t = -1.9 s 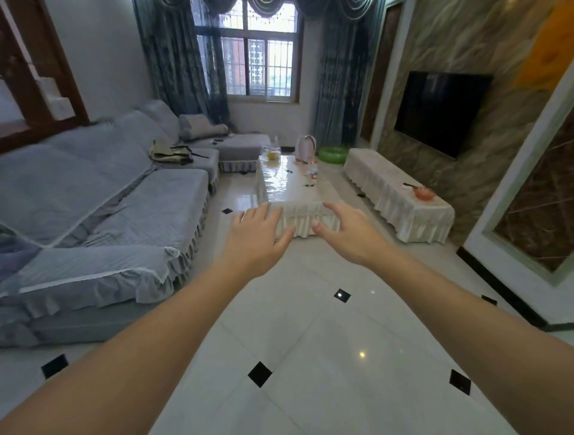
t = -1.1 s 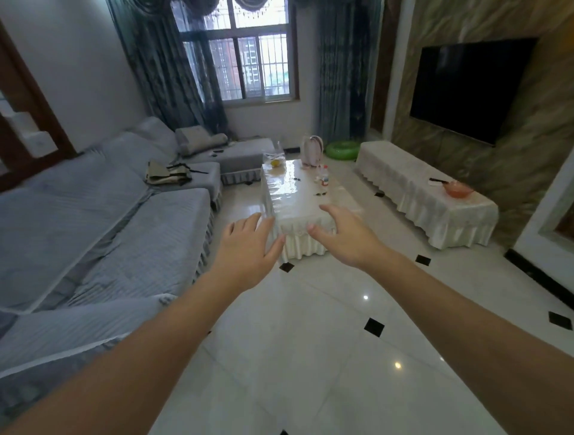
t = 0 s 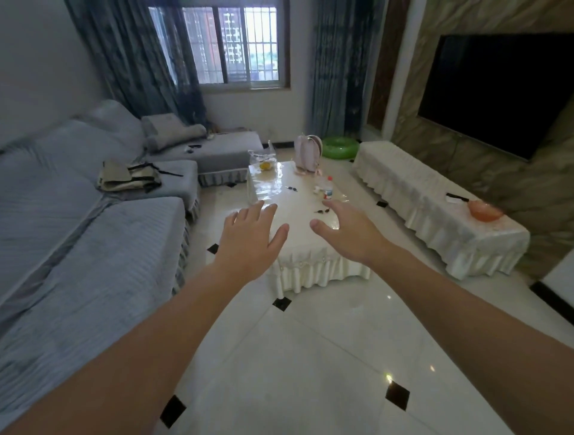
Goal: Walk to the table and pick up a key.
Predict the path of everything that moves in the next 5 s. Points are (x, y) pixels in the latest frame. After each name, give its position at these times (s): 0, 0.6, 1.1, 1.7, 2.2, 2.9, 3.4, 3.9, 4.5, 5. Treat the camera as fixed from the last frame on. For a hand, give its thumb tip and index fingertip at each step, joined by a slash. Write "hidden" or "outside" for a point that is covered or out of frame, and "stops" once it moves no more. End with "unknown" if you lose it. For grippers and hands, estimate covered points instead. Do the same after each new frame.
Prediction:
pair of black-headed keys: (323, 212) (323, 212) (323, 212) (323, 212) (323, 212) (323, 212) (323, 212) (322, 211) (312, 218) (308, 219)
left hand: (284, 225)/(273, 205) (289, 163)/(282, 154) (279, 144)/(275, 138) (287, 140)/(286, 137) (301, 147)/(299, 145) (311, 176)/(312, 176) (309, 206)/(310, 204) (313, 208)/(315, 205) (306, 207)/(308, 205) (300, 209)/(303, 207)
right hand: (312, 217)/(324, 197) (308, 155)/(315, 148) (298, 139)/(305, 135) (299, 139)/(307, 138) (308, 147)/(314, 148) (318, 173)/(325, 176) (318, 204)/(323, 206) (318, 205)/(326, 204) (312, 213)/(315, 210) (309, 214)/(308, 212)

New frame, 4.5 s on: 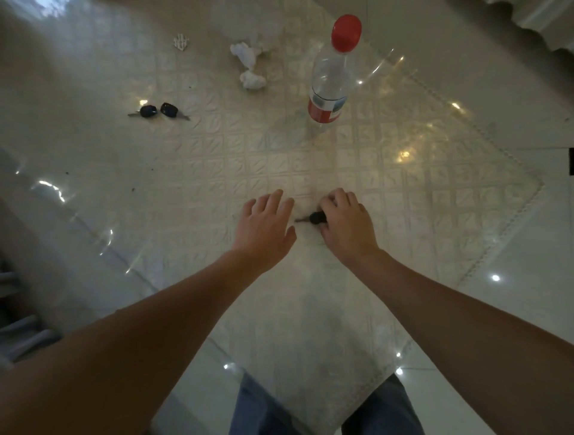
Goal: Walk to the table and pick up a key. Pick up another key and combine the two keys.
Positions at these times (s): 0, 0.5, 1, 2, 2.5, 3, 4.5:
pair of black-headed keys: (317, 218) (314, 239) (328, 284) hidden hidden hidden hidden
left hand: (293, 225)/(289, 198) (288, 257)/(285, 228) (230, 325)/(229, 266) unknown
right hand: (324, 224)/(324, 206) (322, 245)/(317, 241) (327, 309)/(326, 311) unknown

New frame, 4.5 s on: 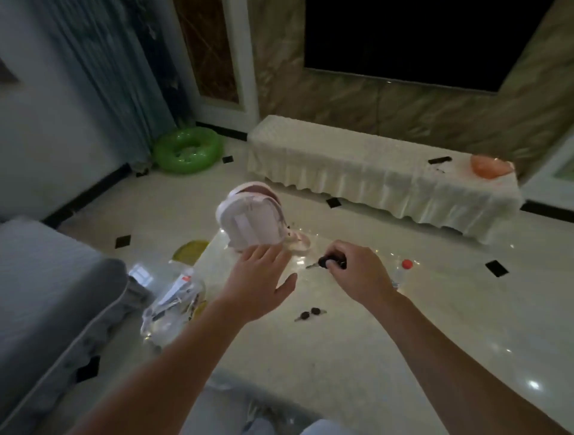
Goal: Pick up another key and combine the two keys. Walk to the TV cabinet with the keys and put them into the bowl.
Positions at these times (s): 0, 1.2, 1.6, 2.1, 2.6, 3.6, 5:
pair of black-headed keys: (329, 262) (326, 303) (322, 327) (327, 325) (329, 329) (330, 330) (253, 274)
pair of black-headed keys: (310, 313) (310, 313) (310, 313) (314, 310) (314, 314) (315, 329) (233, 276)
left hand: (294, 274)/(289, 256) (301, 303)/(300, 290) (297, 326)/(300, 312) (297, 316)/(319, 305) (303, 317)/(311, 312) (313, 326)/(313, 323) (225, 279)/(224, 275)
right hand: (328, 263)/(324, 259) (326, 303)/(325, 301) (321, 327)/(321, 325) (328, 324)/(326, 323) (330, 329)/(328, 327) (330, 330)/(329, 328) (254, 272)/(254, 271)

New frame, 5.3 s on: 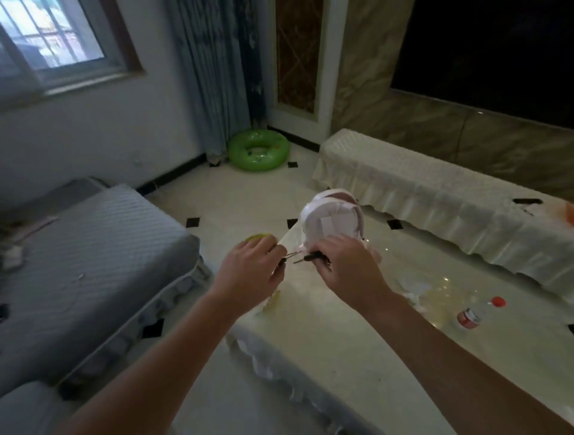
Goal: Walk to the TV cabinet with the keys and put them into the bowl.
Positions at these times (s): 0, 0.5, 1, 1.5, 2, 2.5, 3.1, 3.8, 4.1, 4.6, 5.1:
pair of black-headed keys: (314, 257) (202, 252) (182, 243) (137, 232) (240, 249) outside hidden hidden hidden hidden hidden
pair of black-headed keys: (284, 259) (152, 260) (136, 254) (78, 249) (194, 242) (401, 395) outside hidden hidden hidden hidden
left hand: (280, 263)/(279, 258) (154, 264)/(153, 257) (142, 257)/(138, 249) (87, 247)/(85, 246) (196, 247)/(198, 240) (396, 387)/(400, 379) outside unknown
right hand: (314, 256)/(314, 257) (205, 255)/(202, 252) (183, 245)/(180, 242) (139, 234)/(135, 232) (241, 252)/(238, 249) outside unknown

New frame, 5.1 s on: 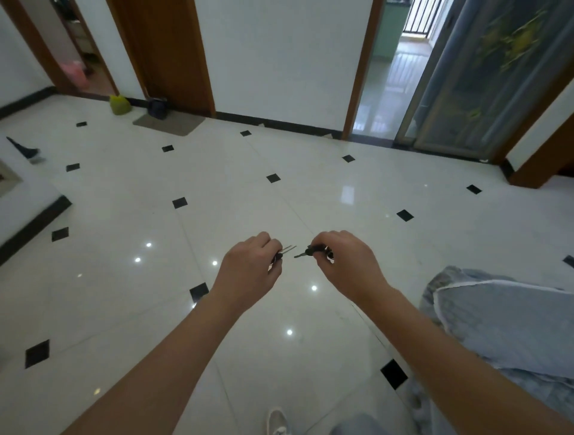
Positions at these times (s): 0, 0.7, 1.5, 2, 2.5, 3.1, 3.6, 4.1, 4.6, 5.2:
pair of black-headed keys: (316, 250) (189, 155) outside outside outside outside outside outside outside outside
pair of black-headed keys: (278, 257) (161, 176) outside outside outside outside outside outside outside outside
left hand: (276, 258)/(274, 255) (161, 177)/(159, 175) outside outside outside outside outside outside outside outside
right hand: (318, 252)/(314, 249) (190, 156)/(186, 156) outside outside outside outside outside outside outside outside

